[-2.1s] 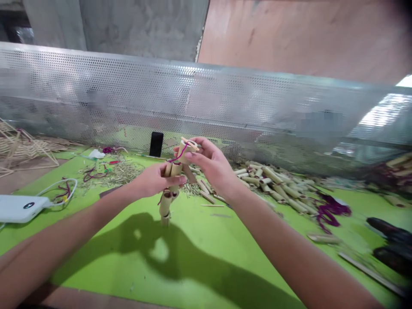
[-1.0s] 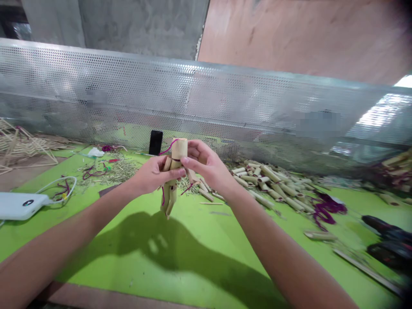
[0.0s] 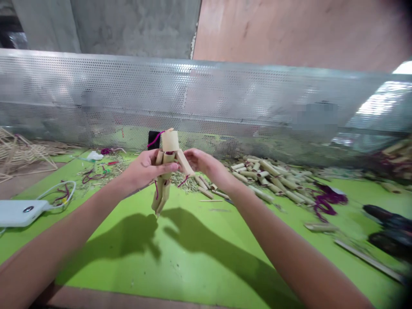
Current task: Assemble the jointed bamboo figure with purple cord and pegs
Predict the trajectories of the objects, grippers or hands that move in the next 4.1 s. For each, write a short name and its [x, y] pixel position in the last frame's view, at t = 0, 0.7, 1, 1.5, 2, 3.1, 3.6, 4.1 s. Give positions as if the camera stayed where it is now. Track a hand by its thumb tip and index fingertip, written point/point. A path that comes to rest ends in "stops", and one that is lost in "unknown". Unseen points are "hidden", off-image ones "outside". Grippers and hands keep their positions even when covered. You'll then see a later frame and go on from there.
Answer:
jointed bamboo figure with purple cord: [167, 167] [239, 146] [275, 142] [310, 164] [273, 176] [263, 172] stops
left hand: [182, 169]/[178, 162] [249, 144]/[240, 142] [287, 141]/[278, 140] [329, 161]/[317, 161] [276, 162]/[271, 162] [201, 156]/[210, 152] [178, 188]/[190, 169] [158, 194]/[172, 180]
right hand: [187, 153]/[179, 159] [261, 191]/[257, 194] [296, 185]/[290, 186] [332, 188]/[326, 187] [315, 189]/[308, 189] [272, 194]/[264, 189] unknown

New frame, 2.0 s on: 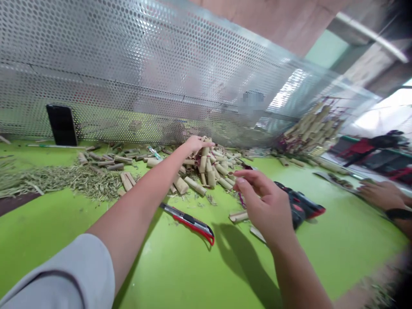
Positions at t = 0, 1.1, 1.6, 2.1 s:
jointed bamboo figure with purple cord: [207, 160] [199, 156] stops
left hand: [213, 144]/[209, 144] [122, 142]/[138, 135] [31, 213]/[59, 173] outside/[22, 198]
right hand: [236, 178]/[231, 176] [195, 189]/[192, 181] unknown

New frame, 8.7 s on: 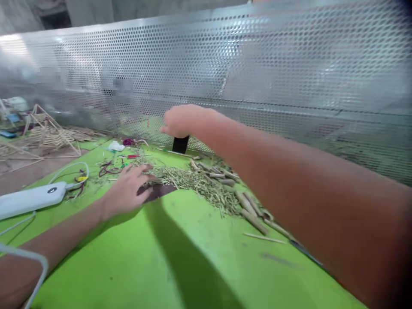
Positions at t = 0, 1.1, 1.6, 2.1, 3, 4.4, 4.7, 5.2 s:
short greenish bamboo tube: hidden hidden [271, 192] [279, 208] [210, 241] [212, 235] stops
left hand: [151, 187]/[155, 181] [157, 201]/[164, 196] [158, 206]/[165, 198] [162, 208]/[166, 201] [210, 271]/[192, 251] [197, 229]/[180, 237] [201, 224]/[185, 242] [198, 220]/[183, 236]
right hand: [166, 134]/[172, 131] [237, 180]/[234, 179] [270, 201]/[282, 210] [270, 203]/[272, 200] [203, 253]/[207, 246] [197, 238]/[202, 229] [197, 241]/[199, 229] [200, 234]/[198, 223]

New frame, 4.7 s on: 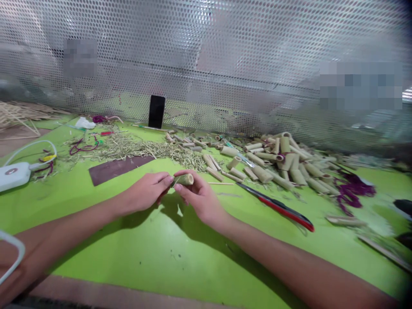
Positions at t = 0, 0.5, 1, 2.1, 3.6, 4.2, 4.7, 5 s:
short greenish bamboo tube: [183, 180] [185, 180] [180, 178] [176, 182] [181, 185] [182, 185] [199, 171] [186, 178]
left hand: [176, 176]/[164, 192] [174, 174]/[162, 188] [171, 174]/[157, 185] [169, 173]/[154, 183] [171, 191]/[164, 190] [159, 188]/[158, 195] [126, 139]/[122, 150] [112, 140]/[110, 133]
right hand: [173, 186]/[174, 179] [175, 183]/[174, 177] [174, 182]/[173, 176] [175, 183]/[170, 172] [175, 190]/[172, 186] [176, 191]/[175, 191] [190, 176]/[191, 179] [178, 180]/[177, 183]

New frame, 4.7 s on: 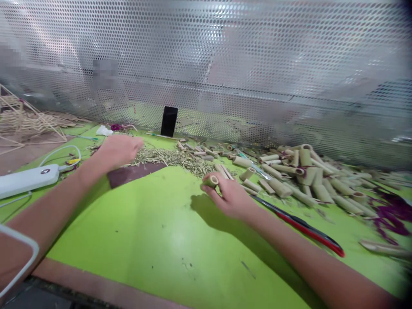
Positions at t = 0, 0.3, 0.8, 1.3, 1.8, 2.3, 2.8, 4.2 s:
short greenish bamboo tube: [211, 181] [197, 187] [189, 199] [190, 203] [192, 202] [197, 196] [197, 194] [193, 199]
left hand: [142, 147]/[137, 158] [128, 147]/[126, 140] [185, 179]/[171, 187] [190, 194]/[179, 207] [191, 194]/[179, 204] [184, 183]/[172, 193] [126, 148]/[126, 143] [187, 203]/[182, 205]
right hand: [202, 186]/[203, 189] [190, 189]/[189, 192] [183, 206]/[189, 207] [185, 206]/[191, 205] [188, 208]/[192, 208] [191, 198]/[191, 194] [192, 196]/[192, 193] [189, 207]/[190, 206]

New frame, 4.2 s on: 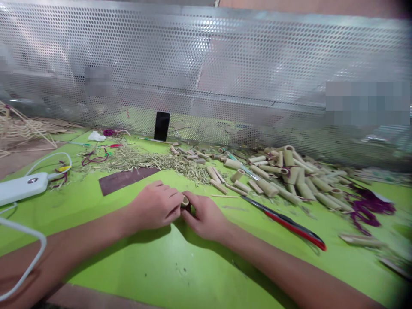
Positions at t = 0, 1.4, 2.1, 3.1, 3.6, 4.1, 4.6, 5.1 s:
short greenish bamboo tube: [185, 202] [186, 196] [184, 207] [187, 195] [186, 197] [186, 197] [185, 196] [183, 192]
left hand: [180, 205]/[175, 208] [155, 170]/[153, 166] [174, 202]/[171, 208] [177, 201]/[174, 194] [177, 204]/[171, 202] [167, 202]/[168, 204] [173, 205]/[166, 209] [172, 198]/[166, 201]
right hand: [183, 209]/[183, 209] [181, 198]/[180, 194] [177, 213]/[179, 211] [181, 196]/[180, 193] [177, 202]/[178, 201] [178, 203]/[179, 201] [178, 202]/[179, 204] [177, 195]/[180, 200]

